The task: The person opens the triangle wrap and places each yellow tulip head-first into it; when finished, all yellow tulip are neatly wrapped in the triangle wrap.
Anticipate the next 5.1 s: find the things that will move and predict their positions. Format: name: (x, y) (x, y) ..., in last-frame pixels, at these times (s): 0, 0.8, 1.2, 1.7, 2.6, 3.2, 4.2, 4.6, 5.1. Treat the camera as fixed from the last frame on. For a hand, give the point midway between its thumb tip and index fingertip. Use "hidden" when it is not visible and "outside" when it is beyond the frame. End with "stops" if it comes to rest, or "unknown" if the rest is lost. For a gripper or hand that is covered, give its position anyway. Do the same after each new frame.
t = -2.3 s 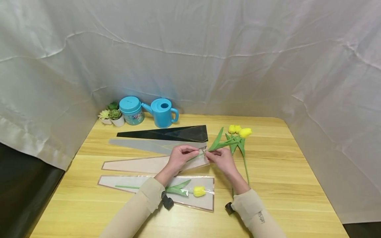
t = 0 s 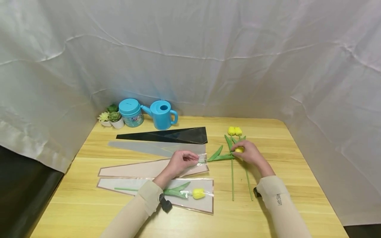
yellow tulip: (211, 160) (214, 160) (212, 160) (208, 161) (197, 164) (194, 165) (196, 162) (195, 162) (191, 162)
right hand: (233, 152) (237, 154) (236, 154) (230, 156) (218, 159) (215, 160) (218, 154) (224, 153) (220, 155)

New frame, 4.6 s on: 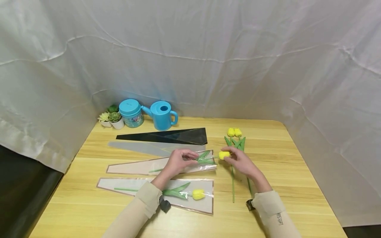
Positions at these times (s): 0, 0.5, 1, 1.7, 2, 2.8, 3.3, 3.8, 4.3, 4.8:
yellow tulip: (195, 163) (191, 162) (186, 163) (182, 164) (181, 164) (179, 165) (177, 167) stops
right hand: (224, 154) (220, 156) (216, 156) (216, 157) (215, 158) (213, 160) (214, 159) (215, 159) (213, 164) (212, 164)

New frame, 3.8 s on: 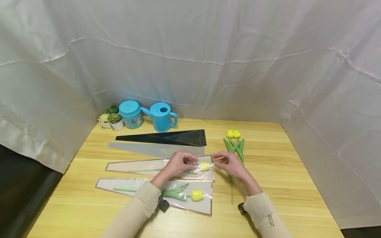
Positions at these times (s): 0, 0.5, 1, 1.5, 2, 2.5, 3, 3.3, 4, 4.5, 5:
left hand: (199, 164) (199, 165) (199, 166) (198, 161) (196, 153) (193, 146) (196, 149) (196, 150) stops
right hand: (214, 161) (212, 165) (210, 165) (218, 160) (233, 157) (245, 157) (247, 163) (246, 164) stops

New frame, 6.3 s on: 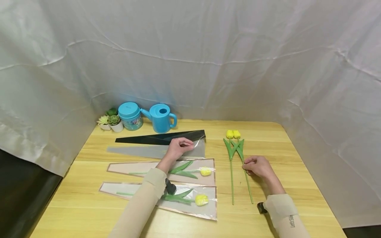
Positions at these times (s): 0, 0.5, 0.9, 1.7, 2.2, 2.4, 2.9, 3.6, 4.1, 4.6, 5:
yellow tulip: (243, 161) (243, 161) (244, 161) (245, 149) (244, 144) (244, 141) (241, 134) (236, 133) (225, 139) (217, 140) (214, 142)
right hand: (244, 165) (245, 166) (246, 165) (246, 152) (244, 146) (242, 144) (238, 137) (233, 135) (223, 140) (216, 142) (212, 145)

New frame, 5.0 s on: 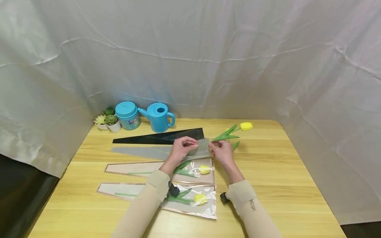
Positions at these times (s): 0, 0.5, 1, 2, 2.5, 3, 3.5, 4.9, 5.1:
yellow tulip: (213, 141) (211, 142) (211, 146) (212, 151) (212, 151) (212, 152) (213, 151) (202, 151) (199, 152)
right hand: (210, 144) (207, 146) (208, 149) (237, 139) (233, 148) (233, 148) (235, 147) (222, 148) (218, 149)

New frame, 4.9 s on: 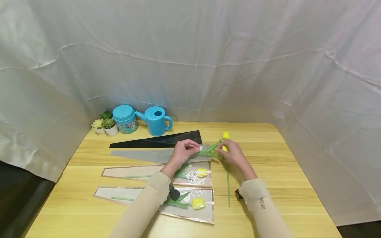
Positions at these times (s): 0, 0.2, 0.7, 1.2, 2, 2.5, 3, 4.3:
yellow tulip: (199, 153) (196, 154) (192, 156) (191, 157) (191, 156) (188, 156) stops
right hand: (218, 150) (215, 151) (211, 152) (211, 155) (213, 151) (210, 151) stops

